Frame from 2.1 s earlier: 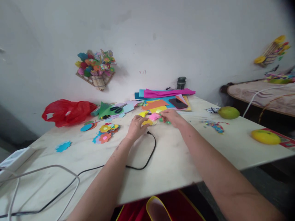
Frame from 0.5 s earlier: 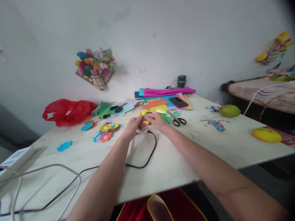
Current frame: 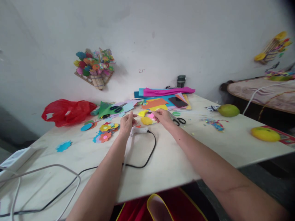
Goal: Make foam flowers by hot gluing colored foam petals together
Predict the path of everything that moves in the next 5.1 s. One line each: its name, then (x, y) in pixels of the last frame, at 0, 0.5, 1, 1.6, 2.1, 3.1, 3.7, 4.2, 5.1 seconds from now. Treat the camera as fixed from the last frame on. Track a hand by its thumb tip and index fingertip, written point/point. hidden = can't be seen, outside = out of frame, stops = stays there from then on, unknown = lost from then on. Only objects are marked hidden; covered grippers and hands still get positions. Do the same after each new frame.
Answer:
right hand: (152, 111)/(154, 115) (154, 112)/(154, 115) (154, 115)/(154, 119) (156, 115)/(154, 116) (155, 114)/(156, 119) (153, 118)/(154, 120) (151, 118)/(154, 120) (153, 117)/(154, 119) (150, 124)/(149, 123)

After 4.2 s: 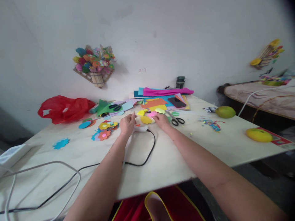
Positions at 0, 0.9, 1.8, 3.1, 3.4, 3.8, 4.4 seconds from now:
yellow foam flower: (147, 120) (147, 120) (144, 119) (138, 116) (137, 115) (136, 115) (135, 114)
right hand: (153, 117)/(153, 118) (149, 123)/(148, 122) (147, 124)/(149, 124) (150, 115)/(148, 115) (149, 118)/(152, 121) (152, 118)/(153, 120) (153, 118)/(153, 119)

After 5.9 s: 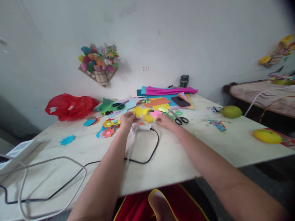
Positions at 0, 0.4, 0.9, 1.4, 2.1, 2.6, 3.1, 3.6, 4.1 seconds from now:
white hot glue gun: (139, 127) (139, 127) (139, 127) (138, 126) (151, 112) (150, 113) stops
yellow foam flower: (138, 112) (137, 112) (131, 111) (127, 111) (132, 116) (134, 118) stops
left hand: (136, 113)/(136, 113) (135, 114)/(135, 114) (130, 113)/(130, 113) (127, 112)/(126, 113) (132, 118)/(130, 118) (135, 119)/(132, 119) (136, 119)/(134, 120) stops
right hand: (157, 122)/(155, 122) (157, 122)/(157, 125) (147, 124)/(145, 121) (147, 127)/(144, 123) (148, 117)/(150, 119) (146, 118)/(149, 120) stops

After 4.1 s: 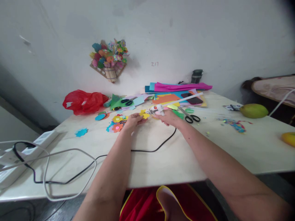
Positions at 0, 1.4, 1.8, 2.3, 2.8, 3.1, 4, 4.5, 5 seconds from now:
white hot glue gun: (159, 110) (159, 111) (159, 111) (160, 109) (158, 110) (147, 121) (146, 125) stops
yellow foam flower: (144, 114) (144, 114) (144, 114) (144, 113) (138, 108) (136, 105) (146, 109) (148, 110) (153, 112)
left hand: (144, 117)/(143, 116) (144, 116)/(143, 116) (144, 116)/(143, 116) (144, 116)/(143, 116) (138, 110)/(137, 110) (136, 108)/(135, 108) (145, 112)/(143, 112) (147, 113)/(144, 113) (152, 115)/(150, 115)
right hand: (154, 116)/(158, 118) (154, 115)/(157, 117) (154, 116)/(157, 117) (155, 114)/(158, 116) (156, 116)/(157, 114) (152, 124)/(149, 118) (163, 121)/(165, 121) (162, 113)/(162, 113) (156, 110)/(156, 110)

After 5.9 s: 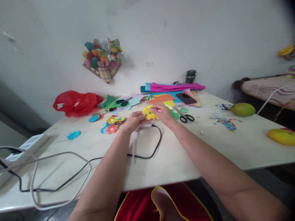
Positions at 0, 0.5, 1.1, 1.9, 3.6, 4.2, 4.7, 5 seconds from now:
left hand: (148, 116)/(147, 115) (149, 116)/(147, 112) (150, 117)/(148, 112) (148, 113)/(145, 115) (147, 119)/(146, 120) (145, 118)/(144, 120) (142, 116)/(141, 118) (146, 118)/(145, 120)
right hand: (150, 109)/(150, 109) (150, 111)/(152, 116) (149, 114)/(150, 115) (152, 106)/(150, 112) unknown

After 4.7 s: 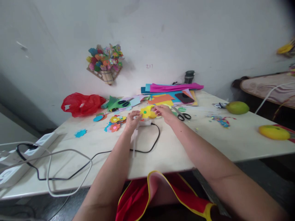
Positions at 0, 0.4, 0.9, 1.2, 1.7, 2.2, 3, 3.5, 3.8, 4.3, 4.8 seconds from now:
left hand: (142, 115)/(141, 117) (146, 117)/(145, 118) (146, 117)/(145, 119) (146, 116)/(145, 119) (147, 118)/(146, 119) (146, 117)/(145, 119) (145, 115)/(144, 117) stops
right hand: (155, 105)/(155, 110) (147, 113)/(151, 115) (147, 114)/(153, 117) (150, 112)/(150, 115) (146, 116)/(149, 116) (149, 112)/(150, 115) (148, 112)/(149, 114) unknown

